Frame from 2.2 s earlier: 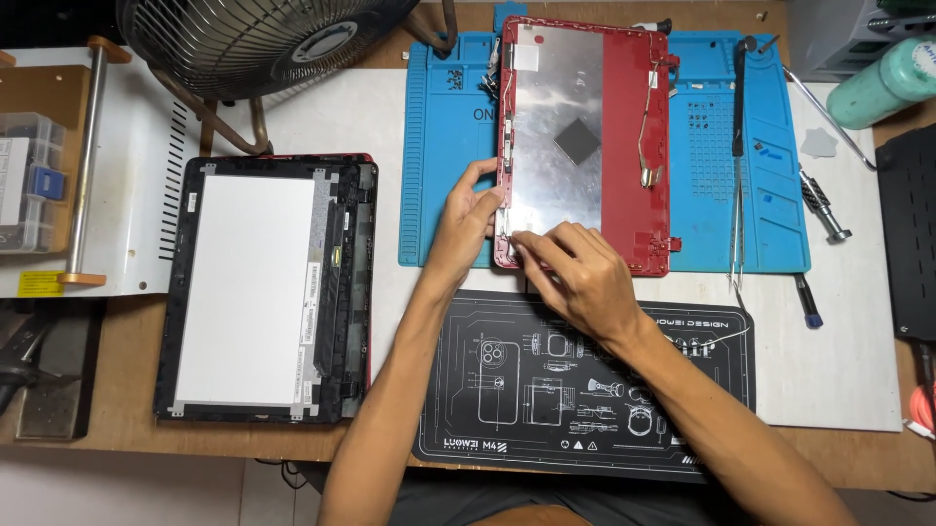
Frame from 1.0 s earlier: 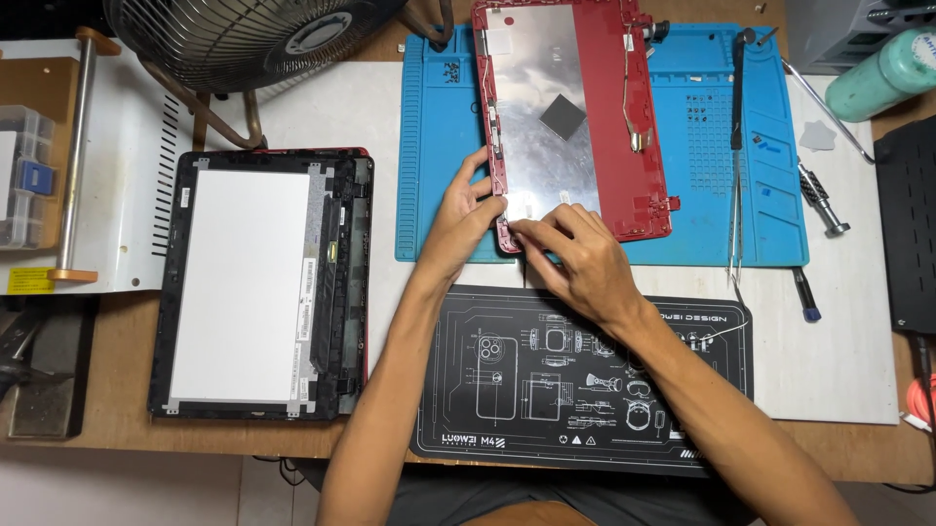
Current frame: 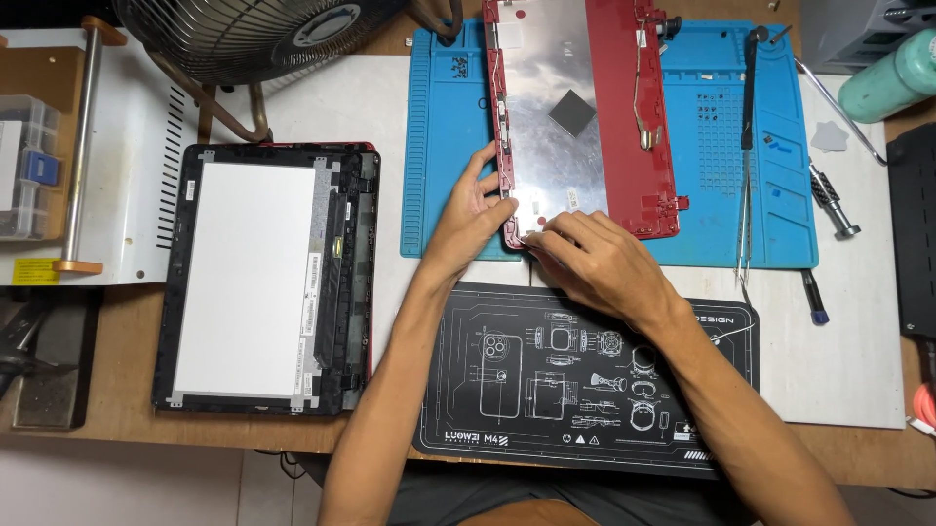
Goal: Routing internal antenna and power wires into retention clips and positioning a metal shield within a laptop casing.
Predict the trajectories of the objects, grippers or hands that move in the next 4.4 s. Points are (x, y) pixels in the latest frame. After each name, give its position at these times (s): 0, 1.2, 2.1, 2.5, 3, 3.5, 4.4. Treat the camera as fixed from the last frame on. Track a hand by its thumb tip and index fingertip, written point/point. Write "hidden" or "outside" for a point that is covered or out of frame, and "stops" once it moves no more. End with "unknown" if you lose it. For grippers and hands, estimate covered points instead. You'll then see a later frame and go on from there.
right hand: (545, 246)/(540, 248) (532, 238)/(528, 238) (541, 243)/(533, 246) (533, 241)/(530, 235) (539, 240)/(529, 233) (546, 237)/(534, 234) (525, 245)/(520, 241)

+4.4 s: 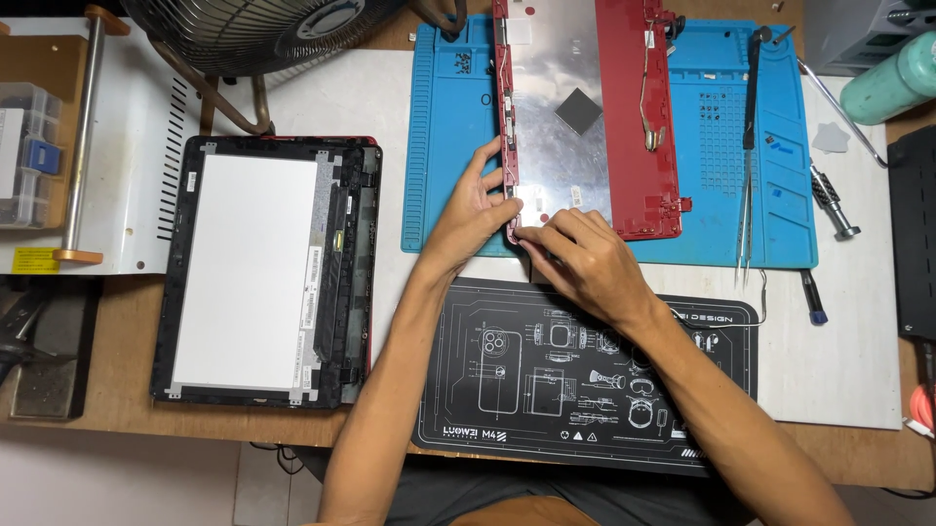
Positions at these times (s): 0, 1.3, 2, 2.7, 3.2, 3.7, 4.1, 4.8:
left hand: (521, 211)/(511, 134) (520, 211)/(510, 135) (498, 188)/(500, 143) (494, 251)/(517, 223) (486, 261)/(514, 235) (490, 264)/(515, 237) (492, 257)/(516, 234) (511, 250)/(520, 239)
right hand: (526, 241)/(522, 237) (532, 247)/(530, 248) (531, 249)/(525, 248) (535, 252)/(523, 247) (531, 246)/(525, 238) (537, 229)/(536, 225) (535, 232)/(537, 227) (531, 242)/(542, 244)

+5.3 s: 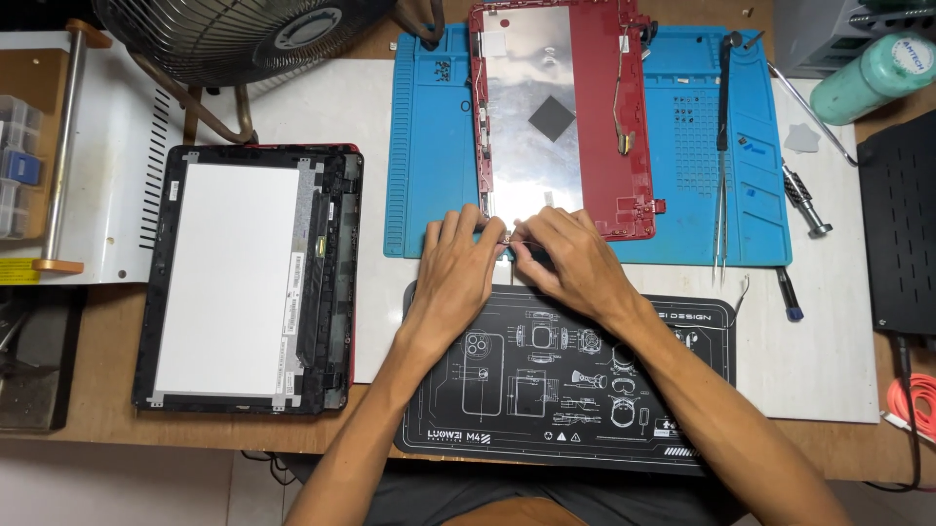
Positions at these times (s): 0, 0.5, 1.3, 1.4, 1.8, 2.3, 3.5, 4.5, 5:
thin black and white antenna wires: (509, 240) (510, 239) (514, 243) (515, 242) (518, 240) (522, 240) (523, 239) (530, 238) (537, 236)
left hand: (500, 246)/(501, 243) (487, 246)/(505, 241) (484, 247)/(504, 248) (486, 246)/(506, 248) (492, 248)/(510, 247) (487, 249)/(516, 243) (498, 249)/(518, 250) (510, 252)/(523, 241) (513, 246)/(525, 242)
right hand: (516, 246)/(521, 244) (518, 246)/(519, 243) (526, 246)/(525, 241) (527, 243)/(528, 238) (530, 239)/(532, 236) (528, 241)/(535, 241) (534, 235)/(537, 232) (540, 234)/(539, 234) (552, 227)/(548, 226)

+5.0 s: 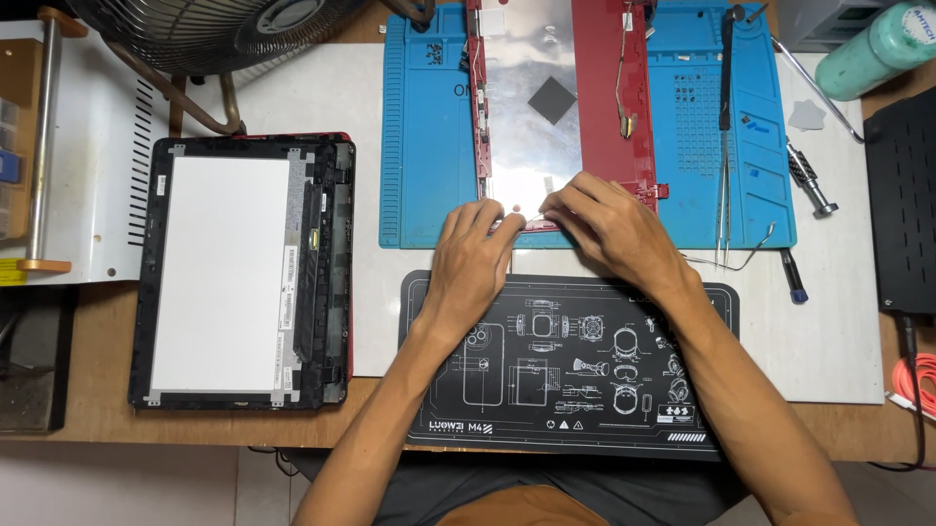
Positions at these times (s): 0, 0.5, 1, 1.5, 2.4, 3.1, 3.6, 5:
thin black and white antenna wires: (535, 222) (539, 222) (539, 224) (550, 224) (556, 223) (557, 224) (560, 224) (572, 225)
left hand: (511, 233)/(523, 228) (520, 233)/(527, 227) (521, 231)/(528, 230) (507, 239)/(537, 227) (515, 237)/(544, 228) (522, 236)/(548, 231) (527, 243)/(555, 228) (551, 232)/(563, 225)
right hand: (551, 213)/(546, 212) (550, 220)/(545, 218) (553, 224)/(552, 224) (560, 228)/(560, 226) (568, 217)/(566, 214) (581, 215)/(572, 221) (581, 218)/(577, 221) (592, 218)/(589, 222)

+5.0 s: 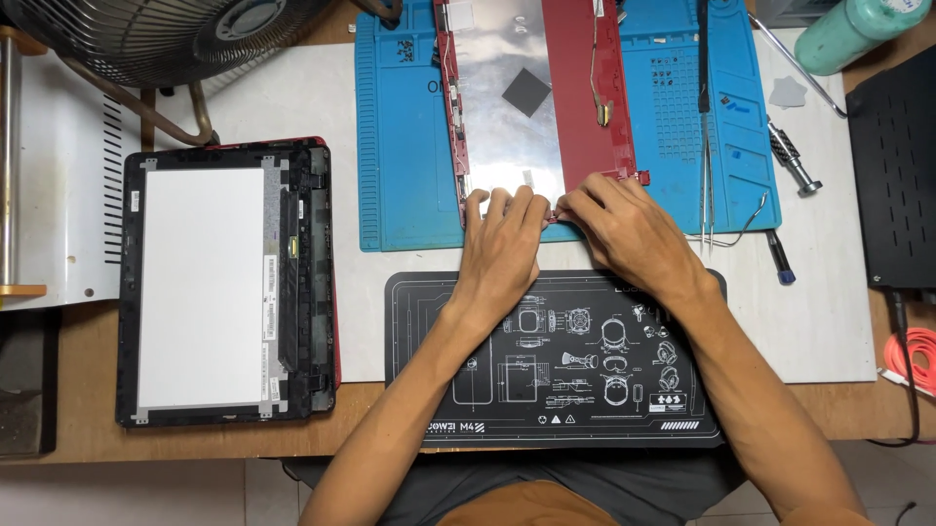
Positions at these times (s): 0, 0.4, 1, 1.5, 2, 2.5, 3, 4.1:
thin black and white antenna wires: (554, 218) (555, 216) (560, 217) (570, 217) (573, 225) (576, 219) (576, 221) (584, 219)
left hand: (534, 226)/(545, 218) (535, 226)/(544, 219) (548, 223)/(550, 217) (554, 220)/(556, 219) (552, 223)/(554, 224) (547, 230)/(562, 222) (553, 237)/(565, 228) (559, 241)/(569, 226)
right hand: (574, 210)/(571, 215) (564, 216)/(570, 215) (581, 220)/(580, 224) (586, 220)/(587, 216) (585, 228)/(590, 224) (587, 220)/(590, 215) (586, 221)/(589, 214) (600, 218)/(601, 210)

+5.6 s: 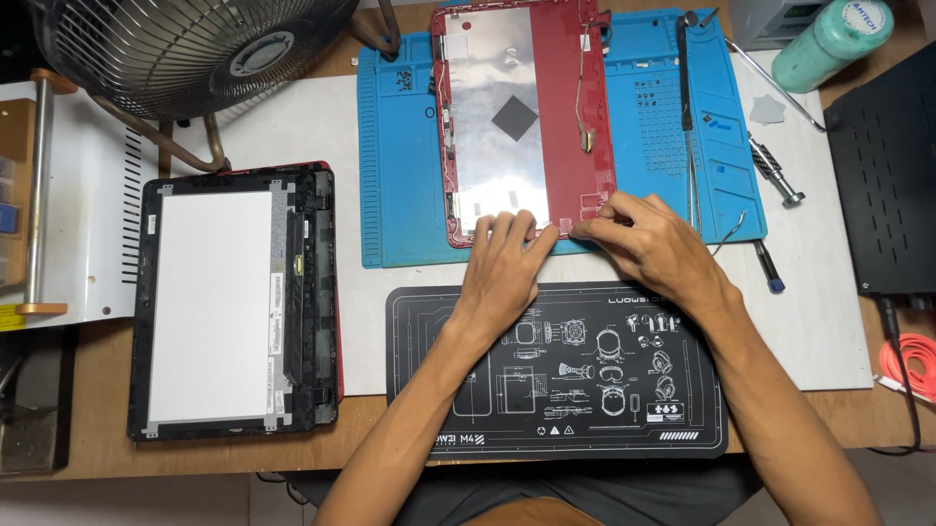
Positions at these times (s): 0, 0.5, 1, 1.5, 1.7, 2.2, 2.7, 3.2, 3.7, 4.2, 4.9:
right hand: (592, 234)/(585, 238) (595, 232)/(587, 240) (595, 232)/(587, 241) (592, 232)/(587, 240) (593, 233)/(587, 239) (593, 233)/(585, 239) (592, 234)/(584, 238) (591, 233)/(594, 227) (597, 231)/(605, 226) (600, 223)/(606, 219) (585, 233)/(589, 233)

